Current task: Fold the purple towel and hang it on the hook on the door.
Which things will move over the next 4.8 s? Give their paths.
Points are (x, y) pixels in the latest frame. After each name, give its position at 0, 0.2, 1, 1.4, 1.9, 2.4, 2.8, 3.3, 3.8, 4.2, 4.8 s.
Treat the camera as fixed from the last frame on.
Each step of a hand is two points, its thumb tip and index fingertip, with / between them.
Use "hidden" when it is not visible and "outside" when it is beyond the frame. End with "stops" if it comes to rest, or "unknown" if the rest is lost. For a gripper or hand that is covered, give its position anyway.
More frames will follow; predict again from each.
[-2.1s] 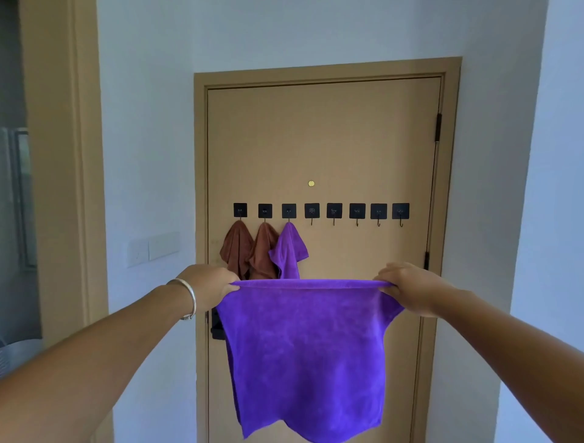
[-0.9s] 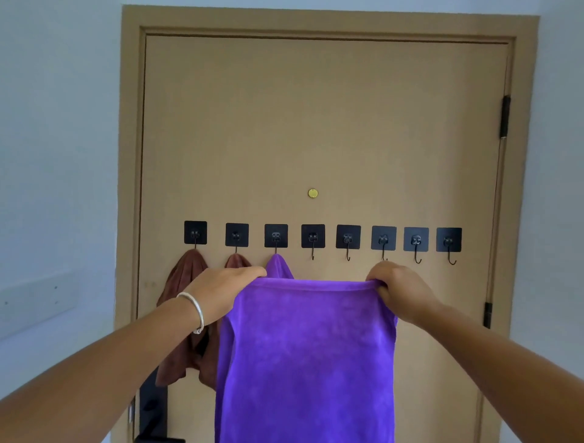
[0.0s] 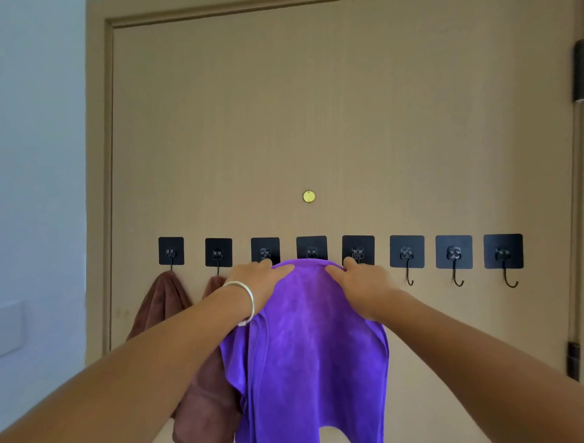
purple towel: (315, 352) (314, 344) (312, 367) (312, 370) (312, 370) hidden hidden hidden hidden hidden hidden
left hand: (262, 285)/(292, 259) (278, 291)/(296, 270) (283, 333)/(284, 336) (364, 281)/(369, 251) (468, 324)/(473, 275) outside unknown
right hand: (354, 290)/(333, 265) (341, 294)/(330, 279) (330, 324)/(317, 319) (425, 309)/(409, 293) outside unknown

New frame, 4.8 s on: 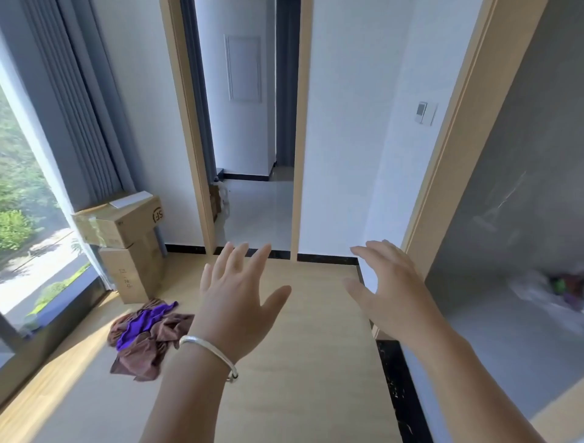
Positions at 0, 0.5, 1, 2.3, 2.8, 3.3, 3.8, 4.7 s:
left hand: (288, 280)/(267, 234) (333, 217)/(316, 187) (357, 184)/(342, 163) (300, 148)/(288, 135) (272, 148)/(258, 137) (211, 160)/(193, 153) (176, 191)/(156, 191) (164, 284)/(153, 287)
right hand: (348, 276)/(351, 244) (370, 221)/(372, 199) (390, 193)/(391, 177) (320, 149)/(317, 140) (286, 148)/(280, 140) (226, 153)/(216, 147) (189, 182)/(176, 178) (172, 268)/(158, 269)

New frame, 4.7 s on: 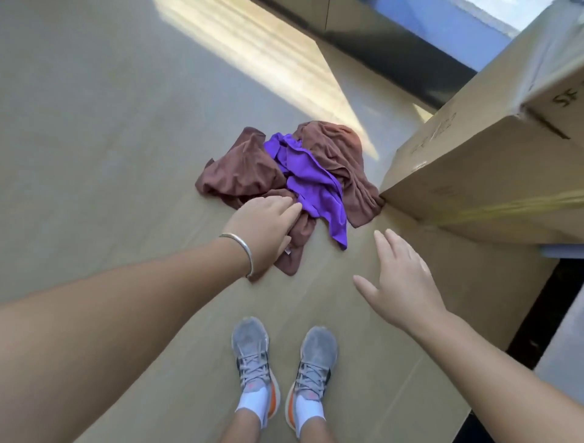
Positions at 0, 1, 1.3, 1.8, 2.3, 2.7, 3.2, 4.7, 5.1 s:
purple towel: (310, 181) (310, 179) (315, 184) (282, 161) (12, 81) outside outside (132, 356) (147, 334)
left hand: (288, 237)/(296, 202) (307, 194)/(310, 193) (297, 192)/(295, 188) (212, 160)/(213, 158) outside outside unknown
right hand: (354, 273)/(380, 227) (345, 231)/(345, 224) (365, 220)/(361, 218) (347, 170)/(345, 168) outside outside unknown

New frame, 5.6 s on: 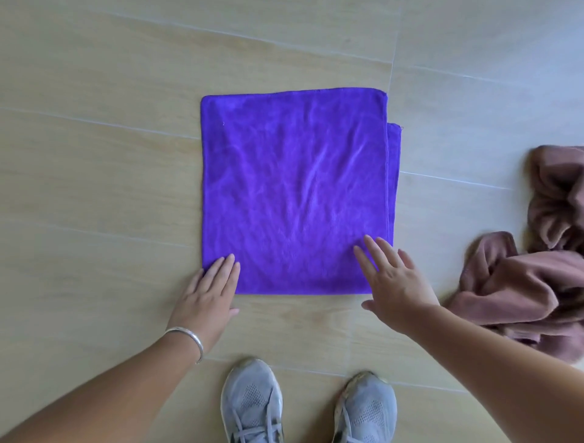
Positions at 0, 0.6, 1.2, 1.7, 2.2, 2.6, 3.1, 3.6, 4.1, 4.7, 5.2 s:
purple towel: (297, 194) (301, 193) (488, 171) hidden hidden hidden hidden hidden hidden hidden hidden
left hand: (230, 321)/(230, 272) (185, 284)/(202, 270) unknown
right hand: (357, 298)/(357, 242) (395, 272)/(375, 261) unknown

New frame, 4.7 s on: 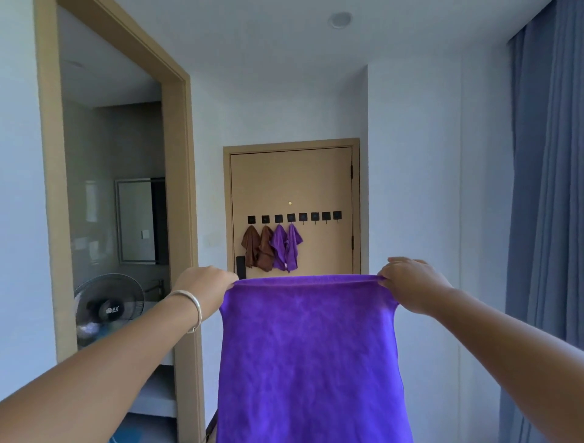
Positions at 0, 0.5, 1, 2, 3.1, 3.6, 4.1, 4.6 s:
purple towel: (310, 361) (308, 320) (279, 287) (288, 263) (290, 245) (297, 242) (303, 239) (303, 235)
left hand: (221, 279)/(223, 293) (242, 263)/(246, 270) (236, 247)/(237, 253) (260, 234)/(257, 239) (270, 226)/(269, 230) (278, 228)/(280, 228) (286, 226)/(296, 222) (291, 224)/(295, 221)
right hand: (379, 275)/(383, 285) (360, 260)/(364, 268) (321, 244)/(326, 251) (316, 233)/(319, 237) (312, 225)/(312, 226) (318, 225)/(313, 225) (315, 225)/(307, 222) (312, 224)/(309, 220)

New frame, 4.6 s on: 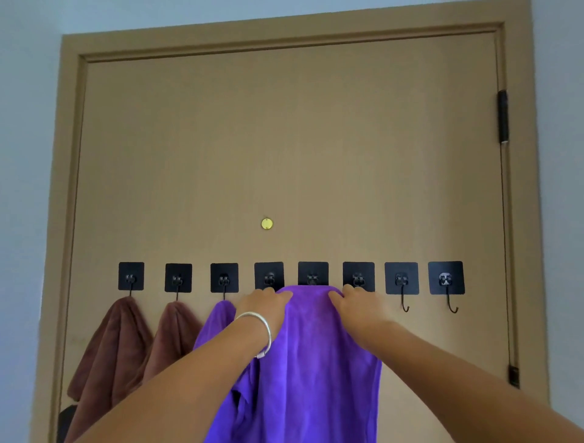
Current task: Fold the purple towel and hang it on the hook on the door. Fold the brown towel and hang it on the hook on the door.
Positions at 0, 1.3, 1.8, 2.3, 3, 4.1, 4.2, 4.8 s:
purple towel: (317, 365) (319, 386) (319, 386) (319, 386) hidden hidden hidden hidden
left hand: (267, 309)/(286, 291) (314, 308)/(311, 300) (402, 321)/(403, 291) (479, 368)/(482, 312) unknown
right hand: (352, 312)/(338, 293) (369, 324)/(358, 313) (476, 331)/(464, 305) outside unknown

